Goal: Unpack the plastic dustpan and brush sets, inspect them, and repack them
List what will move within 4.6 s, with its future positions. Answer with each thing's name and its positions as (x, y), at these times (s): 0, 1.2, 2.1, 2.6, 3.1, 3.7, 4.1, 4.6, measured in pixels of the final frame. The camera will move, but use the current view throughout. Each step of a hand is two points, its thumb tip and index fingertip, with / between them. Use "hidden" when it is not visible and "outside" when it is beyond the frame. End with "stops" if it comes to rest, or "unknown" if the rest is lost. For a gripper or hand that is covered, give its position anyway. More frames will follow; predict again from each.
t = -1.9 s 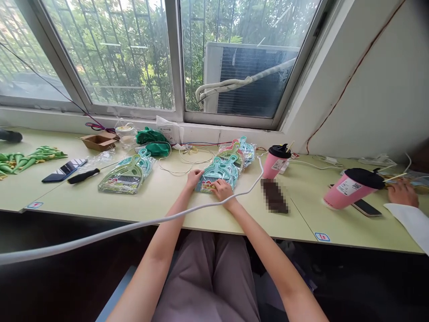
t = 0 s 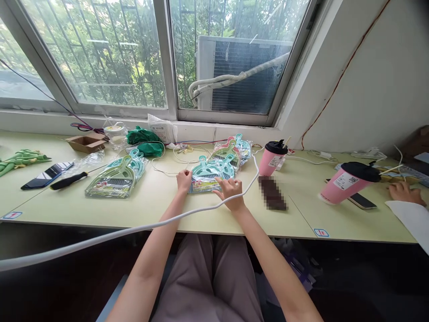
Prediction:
teal plastic dustpan: (206, 178) (212, 181) (215, 180) (209, 175) (208, 167) (217, 171) (215, 174) (213, 176)
small teal hand brush: (206, 174) (212, 177) (215, 177) (208, 171) (207, 164) (215, 168) (213, 171) (212, 174)
colorful paper label card: (206, 186) (208, 190) (217, 189) (212, 181) (210, 174) (219, 178) (218, 181) (219, 183)
clear plastic packaging bag: (206, 179) (212, 182) (215, 181) (209, 177) (208, 169) (215, 172) (213, 176) (212, 178)
left hand: (192, 171)/(193, 176) (202, 175)/(199, 178) (201, 175)/(199, 178) (194, 167)/(192, 171) (189, 164)/(190, 167) (193, 164)/(194, 170) (197, 165)/(199, 170) (184, 160)/(186, 160)
right hand: (215, 189)/(215, 181) (207, 195)/(205, 190) (204, 192)/(202, 195) (205, 194)/(202, 194) (214, 178)/(212, 182) (222, 178)/(226, 186) (222, 181)/(227, 187) (220, 182)/(226, 190)

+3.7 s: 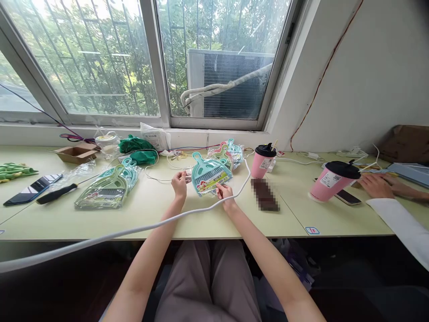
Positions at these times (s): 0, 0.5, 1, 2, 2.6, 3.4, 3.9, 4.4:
teal plastic dustpan: (210, 176) (208, 179) (207, 181) (203, 199) (203, 198) (214, 183) (221, 184) (216, 183)
small teal hand brush: (208, 174) (206, 176) (205, 179) (202, 198) (202, 197) (213, 181) (219, 183) (216, 182)
colorful paper label card: (212, 182) (211, 186) (212, 188) (218, 198) (216, 197) (223, 187) (232, 188) (228, 190)
clear plastic packaging bag: (208, 177) (207, 181) (205, 183) (201, 202) (199, 199) (197, 196) (179, 183) (162, 171)
left hand: (186, 170)/(187, 176) (190, 171)/(193, 176) (177, 166)/(180, 167) (193, 184)/(192, 185) (197, 181)/(194, 182) (196, 188)/(198, 192) unknown

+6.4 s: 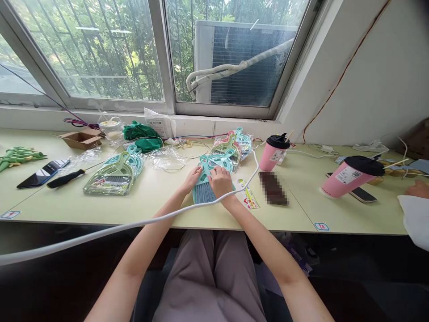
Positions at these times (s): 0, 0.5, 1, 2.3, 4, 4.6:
teal plastic dustpan: (208, 186) (209, 187) (197, 179) (190, 190) (206, 184) (203, 174)
small teal hand brush: (204, 185) (205, 185) (233, 186) (223, 204) (205, 182) (201, 174)
colorful paper label card: (248, 195) (248, 195) (248, 195) (248, 195) (248, 195) (259, 195)
left hand: (205, 167)/(205, 171) (204, 167)/(206, 170) (186, 167)/(188, 168) (191, 176)/(188, 178) (203, 171)/(202, 169) (194, 165)/(193, 164)
right hand: (211, 175)/(212, 173) (212, 168)/(210, 176) (236, 163)/(231, 175) (223, 183)/(224, 185) (223, 168)/(222, 168) (251, 195)/(250, 188)

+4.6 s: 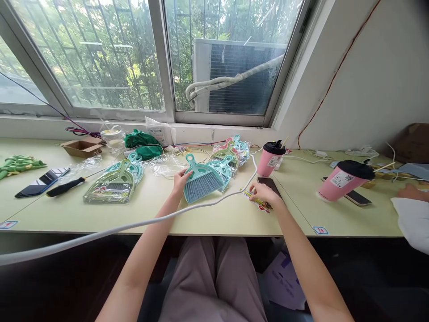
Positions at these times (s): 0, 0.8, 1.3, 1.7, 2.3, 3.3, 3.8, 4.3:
teal plastic dustpan: (202, 180) (197, 175) (196, 174) (199, 175) (202, 175) (205, 173) (211, 170) (210, 172)
small teal hand brush: (201, 180) (195, 175) (194, 171) (197, 171) (200, 172) (203, 170) (209, 167) (208, 169)
colorful paper label card: (258, 199) (239, 203) (202, 179) (205, 180) (210, 183) (211, 181) (218, 176) (218, 179)
left hand: (194, 171)/(193, 171) (186, 168)/(184, 167) (183, 168)/(182, 165) (190, 170)/(187, 166) (202, 181)/(198, 166) (201, 177)/(197, 165) (180, 168)/(182, 164) unknown
right hand: (251, 200)/(249, 194) (231, 202)/(237, 199) (203, 174)/(214, 169) (200, 173)/(205, 171) (214, 169)/(210, 171) (209, 175)/(210, 173) (216, 172)/(217, 170) (213, 174)/(216, 172)

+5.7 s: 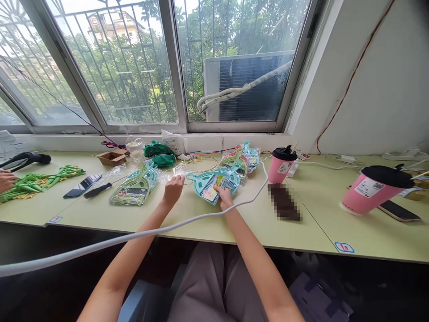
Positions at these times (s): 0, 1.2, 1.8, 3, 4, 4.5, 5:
teal plastic dustpan: (212, 186) (209, 180) (213, 177) (209, 181) (209, 177) (222, 174) (222, 176)
small teal hand brush: (208, 184) (206, 178) (211, 175) (208, 178) (208, 175) (221, 170) (221, 173)
colorful paper label card: (214, 189) (213, 186) (217, 184) (216, 186) (216, 184) (226, 182) (227, 183)
clear plastic packaging bag: (174, 176) (185, 169) (189, 162) (190, 172) (203, 163) (222, 165) (222, 168)
left hand: (178, 182)/(183, 182) (197, 178)/(202, 179) (196, 175)/(192, 167) (186, 165)/(188, 161) (185, 160)/(200, 156) (218, 180)/(216, 165) (220, 184)/(209, 165)
right hand: (212, 186)/(217, 185) (211, 183)/(214, 181) (215, 181)/(218, 178) (215, 182)/(217, 179) (216, 178)/(218, 176) (227, 178)/(228, 175) (231, 178)/(229, 176)

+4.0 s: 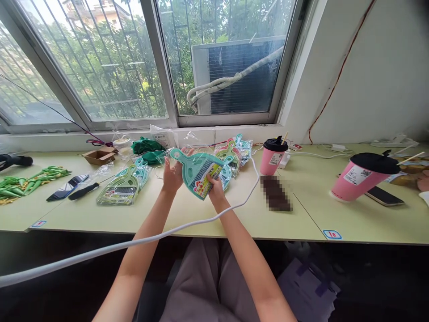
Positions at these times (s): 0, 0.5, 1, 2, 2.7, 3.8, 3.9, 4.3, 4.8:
teal plastic dustpan: (199, 173) (213, 168) (213, 171) (217, 165) (214, 177) (199, 176) (200, 177) (199, 179) (199, 182)
small teal hand brush: (198, 170) (211, 165) (211, 167) (215, 160) (213, 170) (197, 174) (198, 173) (198, 177) (198, 180)
colorful paper label card: (206, 179) (217, 176) (218, 178) (218, 172) (211, 181) (204, 182) (205, 181) (199, 179) (205, 183)
clear plastic packaging bag: (189, 157) (209, 159) (209, 162) (213, 154) (200, 166) (188, 162) (190, 163) (191, 169) (192, 173)
left hand: (171, 156)/(188, 150) (208, 175)/(206, 160) (210, 179)/(199, 160) (209, 177)/(199, 164) (208, 168)/(212, 168) (184, 145)/(188, 150) (191, 150)/(192, 150) (192, 149)/(195, 146) (196, 158)/(201, 156)
right hand: (206, 173)/(209, 171) (218, 172)/(219, 169) (222, 172)/(220, 170) (225, 169)/(224, 165) (216, 172)/(217, 171) (209, 173)/(210, 170) stops

